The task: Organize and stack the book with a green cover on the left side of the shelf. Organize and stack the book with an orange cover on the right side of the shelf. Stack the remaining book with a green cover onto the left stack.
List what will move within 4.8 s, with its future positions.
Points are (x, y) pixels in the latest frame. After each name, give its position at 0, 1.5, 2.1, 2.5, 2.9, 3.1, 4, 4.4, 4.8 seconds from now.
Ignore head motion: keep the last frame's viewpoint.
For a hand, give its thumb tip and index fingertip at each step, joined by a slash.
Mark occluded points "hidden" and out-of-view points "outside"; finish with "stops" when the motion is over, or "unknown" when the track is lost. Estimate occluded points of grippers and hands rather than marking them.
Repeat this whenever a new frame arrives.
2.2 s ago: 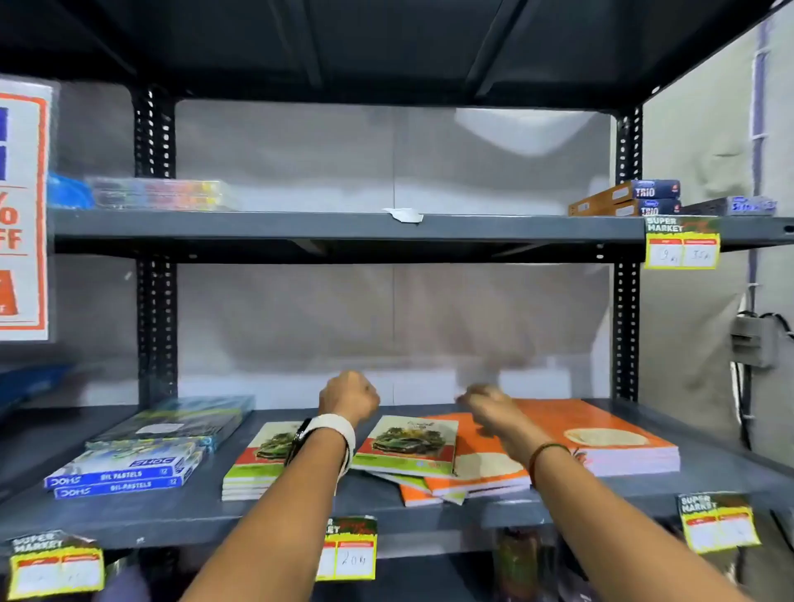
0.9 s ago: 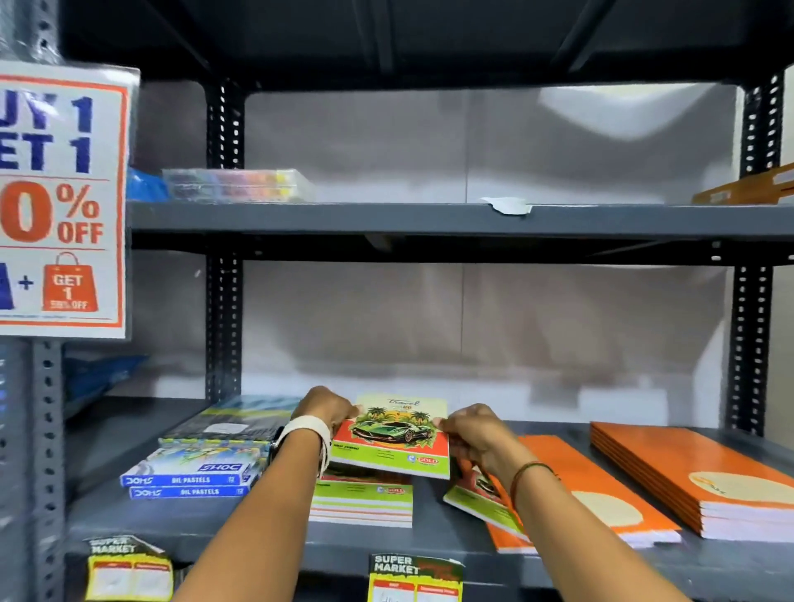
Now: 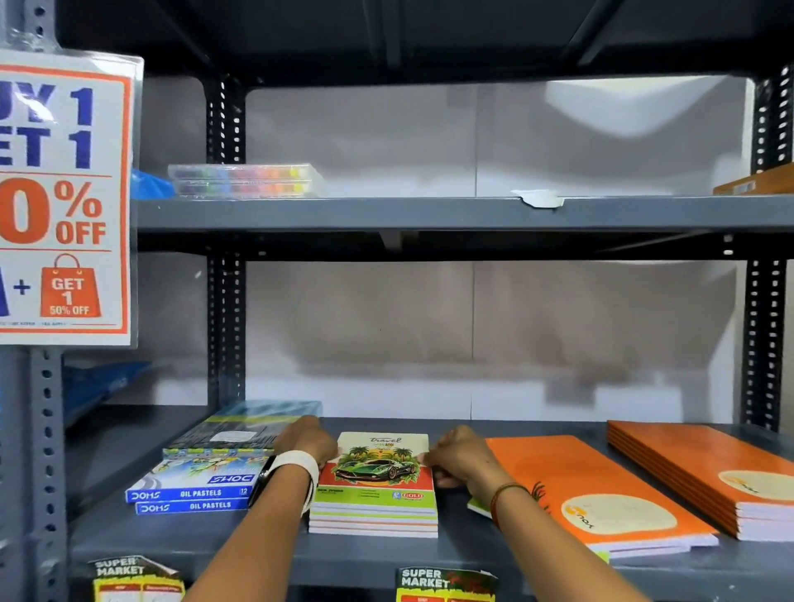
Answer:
orange notebook: (583, 490) (599, 472) (760, 452) (756, 456) (768, 462) (771, 459) (754, 463) stops
green car-cover notebook: (479, 506) (479, 506) (479, 506) (479, 506) (479, 506) (479, 506) (540, 501) (540, 504) (524, 447)
orange notebook: (664, 547) (664, 547) (664, 547) (664, 547) (664, 547) (664, 547) (664, 547) (664, 547) (642, 518)
left hand: (339, 451)/(316, 441) (521, 431)/(514, 432) (655, 424)/(649, 425) (657, 427)/(644, 431) (657, 432)/(647, 435) (655, 432)/(648, 437) (544, 456)/(508, 437) (553, 487)/(492, 469) (490, 421)/(461, 426)
right hand: (417, 458)/(436, 455) (618, 442)/(621, 433) (766, 421)/(778, 419) (763, 435)/(770, 438) (756, 440)/(784, 449) (755, 444)/(781, 449) (593, 451)/(622, 456) (567, 480)/(603, 471) (565, 425)/(594, 438)

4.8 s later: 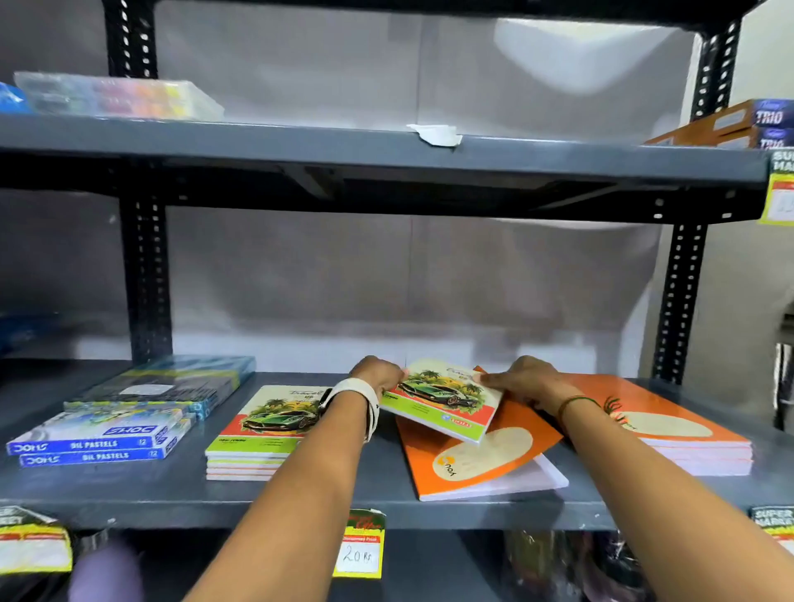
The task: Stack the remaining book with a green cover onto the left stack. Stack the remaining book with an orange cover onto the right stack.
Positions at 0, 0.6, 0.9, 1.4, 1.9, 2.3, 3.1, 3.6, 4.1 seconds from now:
green car-cover notebook: (440, 397) (308, 367) (288, 406) (291, 415) stops
orange notebook: (478, 453) (409, 457) (409, 457) (409, 457) (409, 457) (457, 448) (462, 402) (597, 371) (609, 408)
left hand: (408, 373)/(383, 379) (268, 348)/(240, 356) (248, 384)/(224, 393) (256, 404)/(229, 418) (284, 369)/(265, 368) (412, 398)/(410, 398) (423, 375)/(414, 367) (535, 360)/(536, 356) (564, 385)/(554, 383)
right hand: (476, 376)/(503, 388) (356, 353)/(378, 364) (324, 408)/(344, 404) (324, 410)/(348, 401) (355, 369)/(384, 384) (481, 397)/(494, 394) (479, 386)/(498, 394) (629, 358)/(633, 355) (651, 384)/(656, 385)

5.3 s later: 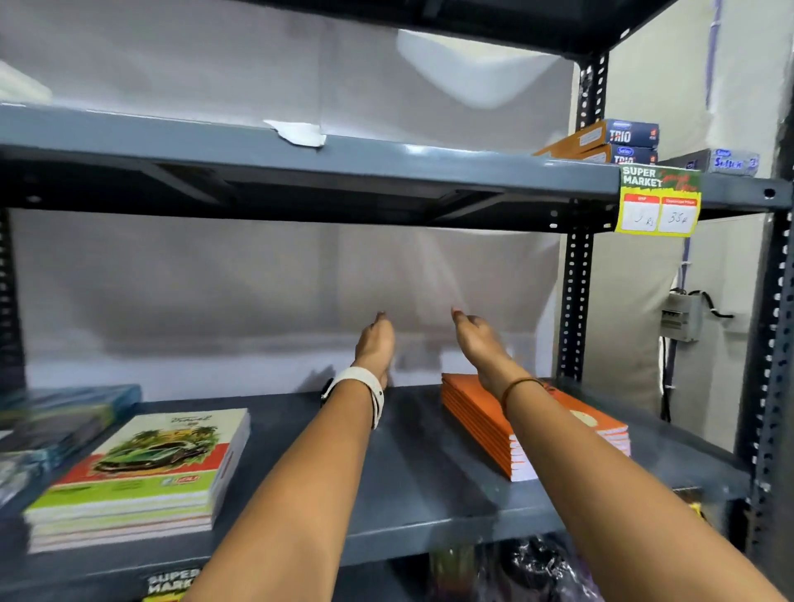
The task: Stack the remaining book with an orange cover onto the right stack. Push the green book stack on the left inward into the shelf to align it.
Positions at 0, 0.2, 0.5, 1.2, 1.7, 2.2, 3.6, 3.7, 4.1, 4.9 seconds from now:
green car-cover notebook: (149, 457) (149, 457) (149, 457) (171, 453) (169, 455) (163, 452) (182, 451) (183, 452) (185, 456) (188, 456)
stack of green notebooks: (146, 478) (146, 478) (146, 478) (170, 473) (168, 475) (163, 473) (182, 471) (183, 472) (186, 475) (191, 474)
left hand: (376, 313)/(372, 324) (285, 303)/(285, 314) (121, 340)/(124, 355) (103, 401)/(129, 415) (90, 398)/(92, 420) (72, 410)/(117, 427) (95, 395)/(139, 424) (104, 395)/(148, 419) (104, 394)/(148, 418) (116, 393)/(151, 414)
right hand: (453, 308)/(449, 327) (376, 310)/(373, 329) (266, 343)/(277, 362) (225, 379)/(224, 421) (231, 381)/(205, 435) (225, 387)/(195, 441) (235, 372)/(225, 425) (230, 372)/(240, 415) (236, 369)/(245, 409) (237, 368)/(248, 392)

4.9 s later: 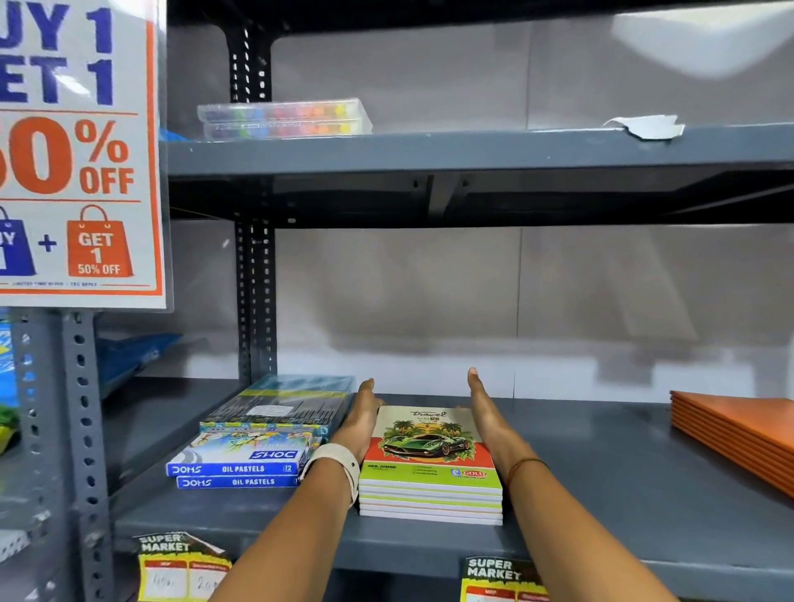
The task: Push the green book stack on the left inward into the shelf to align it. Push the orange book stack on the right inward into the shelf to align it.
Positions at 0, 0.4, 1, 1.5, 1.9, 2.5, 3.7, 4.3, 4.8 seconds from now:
orange notebook: (747, 425) (747, 425) (747, 425) (747, 425) (747, 425) (747, 425) (768, 448) outside outside
stack of orange notebooks: (742, 441) (742, 441) (742, 441) (742, 441) (742, 441) (742, 441) (774, 475) outside outside
left hand: (371, 383)/(388, 404) (362, 385)/(378, 406) (370, 391)/(366, 399) (367, 386)/(388, 408) (435, 309)/(423, 323) (659, 357)/(640, 381) (678, 375)/(702, 402) (728, 395)/outside (760, 419)/(790, 438)
right hand: (472, 369)/(468, 393) (482, 374)/(466, 413) (482, 378)/(474, 413) (480, 379)/(458, 426) (580, 331)/(566, 363) outside outside/(765, 419) outside outside

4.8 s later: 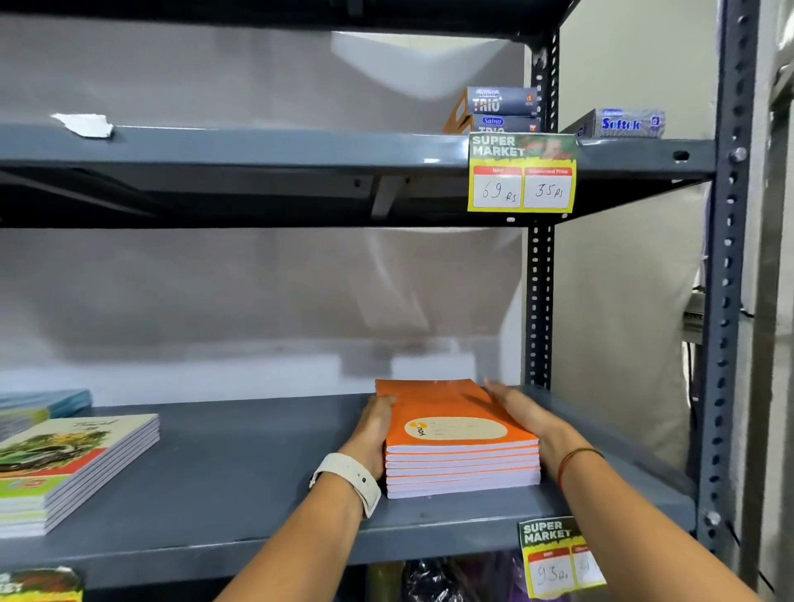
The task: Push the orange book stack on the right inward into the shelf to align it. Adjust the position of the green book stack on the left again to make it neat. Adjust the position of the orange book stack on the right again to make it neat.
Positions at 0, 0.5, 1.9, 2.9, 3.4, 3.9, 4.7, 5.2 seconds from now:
green car-cover notebook: (60, 452) (60, 452) (60, 452) (60, 452) (49, 455) (126, 446) (151, 442) (151, 442)
stack of green notebooks: (65, 472) (65, 472) (65, 472) (65, 472) (54, 475) (130, 465) (147, 461) (147, 461)
left hand: (394, 398)/(410, 412) (392, 407)/(398, 405) (362, 374)/(369, 382) outside/(20, 395) outside/(33, 415) (85, 401)/(124, 414) (113, 356)/(144, 367) (311, 322)/(319, 335)
right hand: (479, 383)/(467, 409) (481, 412)/(471, 406) (468, 359)/(473, 374) (109, 373)/(145, 390) (117, 392)/(97, 434) (173, 388)/(188, 420) (254, 344)/(275, 361) (398, 294)/(398, 316)

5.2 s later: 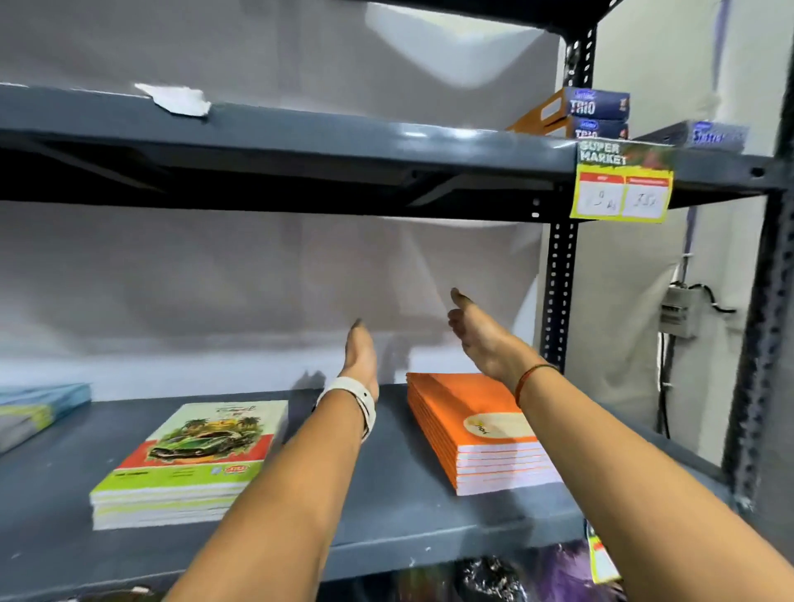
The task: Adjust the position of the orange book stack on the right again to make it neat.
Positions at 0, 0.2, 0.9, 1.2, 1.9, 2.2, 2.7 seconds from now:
orange notebook: (478, 407) (478, 407) (493, 412) (484, 412) (396, 420) (387, 420) (384, 425)
stack of orange notebooks: (479, 431) (479, 431) (498, 435) (489, 435) (400, 443) (390, 443) (388, 447)
left hand: (362, 320)/(361, 331) (396, 363)/(405, 373) (416, 369)/(446, 394) (405, 368)/(437, 390) (327, 357)/(335, 385) (317, 359)/(323, 385) (314, 349)/(320, 372)
right hand: (451, 292)/(440, 313) (504, 319)/(501, 336) (527, 369)/(507, 394) (517, 370)/(498, 393) (431, 379)/(419, 401) (421, 380)/(406, 403) (420, 380)/(410, 408)

